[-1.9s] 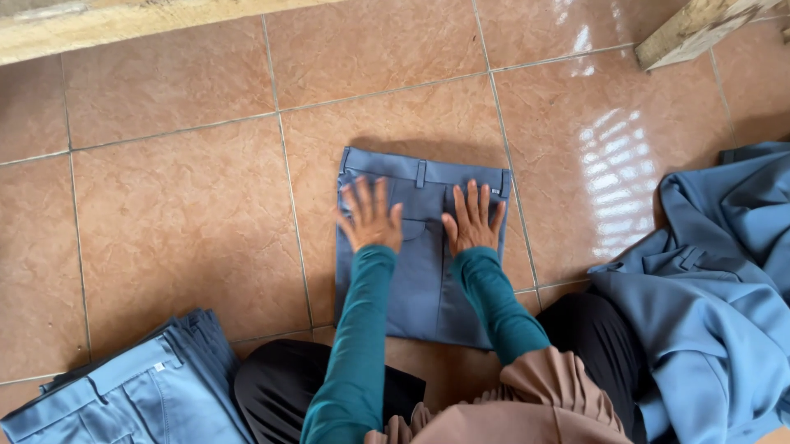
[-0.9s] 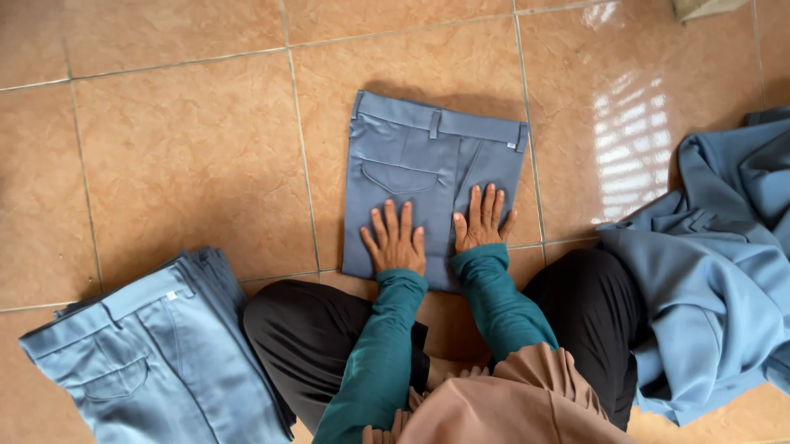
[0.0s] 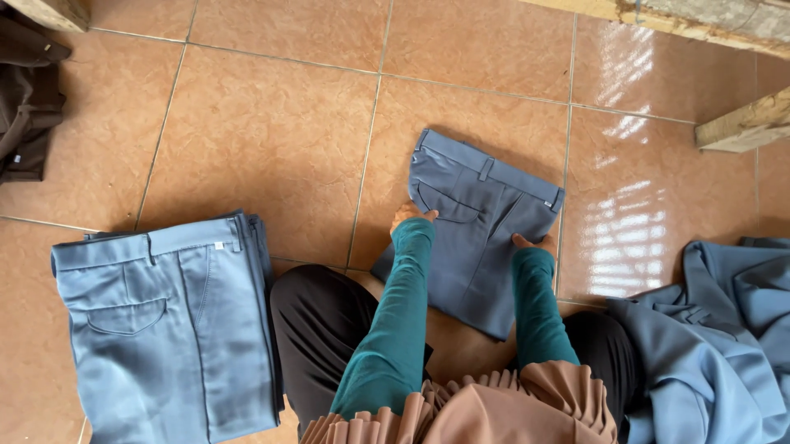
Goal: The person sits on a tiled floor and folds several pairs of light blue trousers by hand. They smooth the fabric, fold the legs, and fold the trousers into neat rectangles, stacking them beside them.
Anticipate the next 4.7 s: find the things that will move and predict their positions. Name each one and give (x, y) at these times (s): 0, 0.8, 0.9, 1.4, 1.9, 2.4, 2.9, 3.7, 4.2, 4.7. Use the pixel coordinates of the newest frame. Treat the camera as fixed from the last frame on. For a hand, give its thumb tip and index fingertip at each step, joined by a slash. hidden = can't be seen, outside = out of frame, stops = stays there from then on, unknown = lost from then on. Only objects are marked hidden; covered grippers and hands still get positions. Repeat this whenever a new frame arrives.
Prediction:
light blue trousers: (469, 234) (468, 221) (459, 210) (222, 245) (192, 340) (151, 354) stops
left hand: (437, 212)/(415, 211) (425, 200)/(408, 193) (412, 190)/(397, 183) (152, 235)/(129, 230) (137, 346)/(119, 353) (153, 320)/(81, 323) (202, 300)/(161, 291) (212, 299)/(172, 291) (337, 251)/(307, 226) (433, 251)/(417, 222)
right hand: (513, 235)/(539, 233) (510, 215)/(530, 213) (504, 206)/(525, 199) (281, 221)/(297, 203) (232, 316)/(263, 288) (209, 289)/(203, 255) (210, 283)/(193, 254) (211, 287)/(196, 255) (349, 237)/(357, 205) (437, 243)/(459, 216)

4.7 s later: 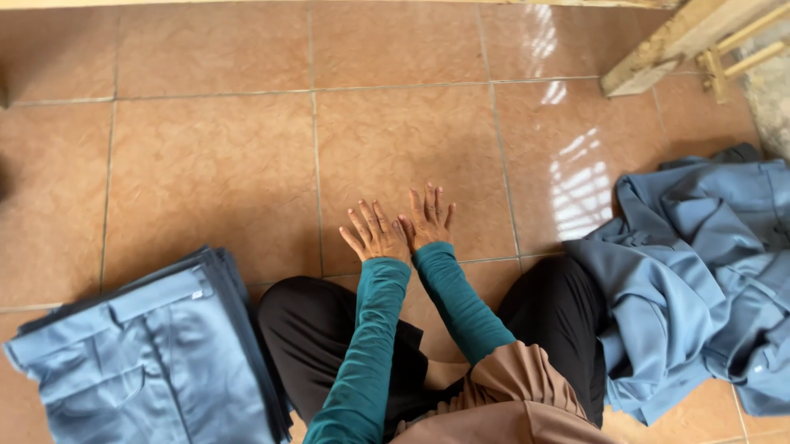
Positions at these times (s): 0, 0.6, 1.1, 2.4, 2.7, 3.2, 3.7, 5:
light blue trousers: hidden (721, 301) (721, 301) (771, 313) (759, 305) (708, 300) (690, 263) (439, 188)
left hand: (397, 224)/(375, 201) (654, 256)/(668, 223) (738, 334)/(736, 302) (779, 296)/(776, 284) (754, 315)/outside (656, 291)/(688, 283) (599, 173)/(622, 180) (256, 213)/(257, 205)
right hand: (399, 217)/(413, 188) (652, 256)/(690, 244) (712, 347)/(741, 345) outside outside (709, 348)/(717, 359) (672, 285)/(671, 298) (432, 232)/(428, 230)

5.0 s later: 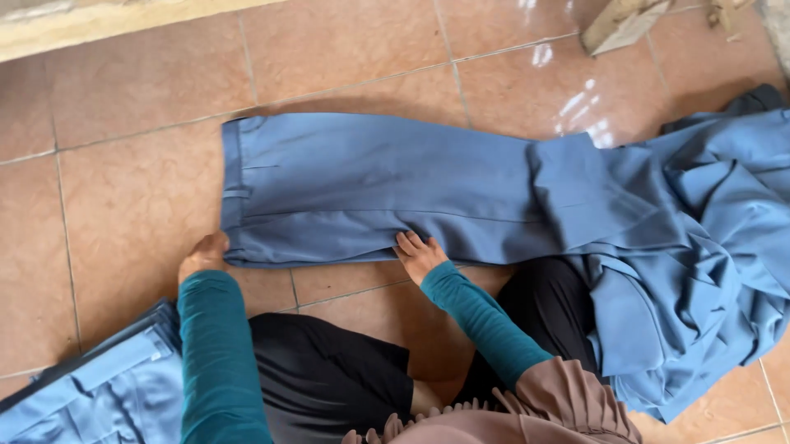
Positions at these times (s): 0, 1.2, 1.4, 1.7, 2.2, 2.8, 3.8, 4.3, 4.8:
light blue trousers: (413, 191) (304, 203) (297, 203) (298, 206) (293, 204) (333, 208) stops
left hand: (218, 253)/(218, 244) (190, 257)/(213, 258) (211, 260)/(201, 289) (294, 235)/(254, 226) (335, 234)/(313, 211) (332, 233)/(309, 211) (368, 235)/(378, 223) (326, 269)/(343, 260) (357, 266)/(352, 268)
right hand: (401, 251)/(397, 249) (371, 268)/(366, 266) (394, 226)/(392, 215) (404, 211)/(424, 189) (349, 233)/(359, 224) (536, 201)/(545, 205) (547, 218)/(563, 207) (540, 217)/(551, 216) (541, 216)/(552, 216)

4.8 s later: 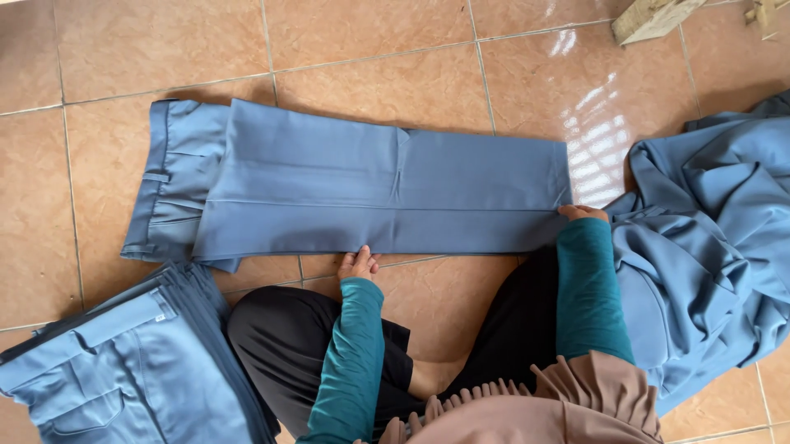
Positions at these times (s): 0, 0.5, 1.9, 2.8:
light blue trousers: (352, 191) (357, 191) (384, 202) (339, 192)
left hand: (368, 247)/(364, 250) (399, 235)/(395, 236) (499, 216)/(498, 203) (393, 209)/(382, 183)
right hand: (558, 209)/(570, 210) (547, 209)/(576, 205) (555, 178)/(566, 145) (391, 209)/(395, 180)

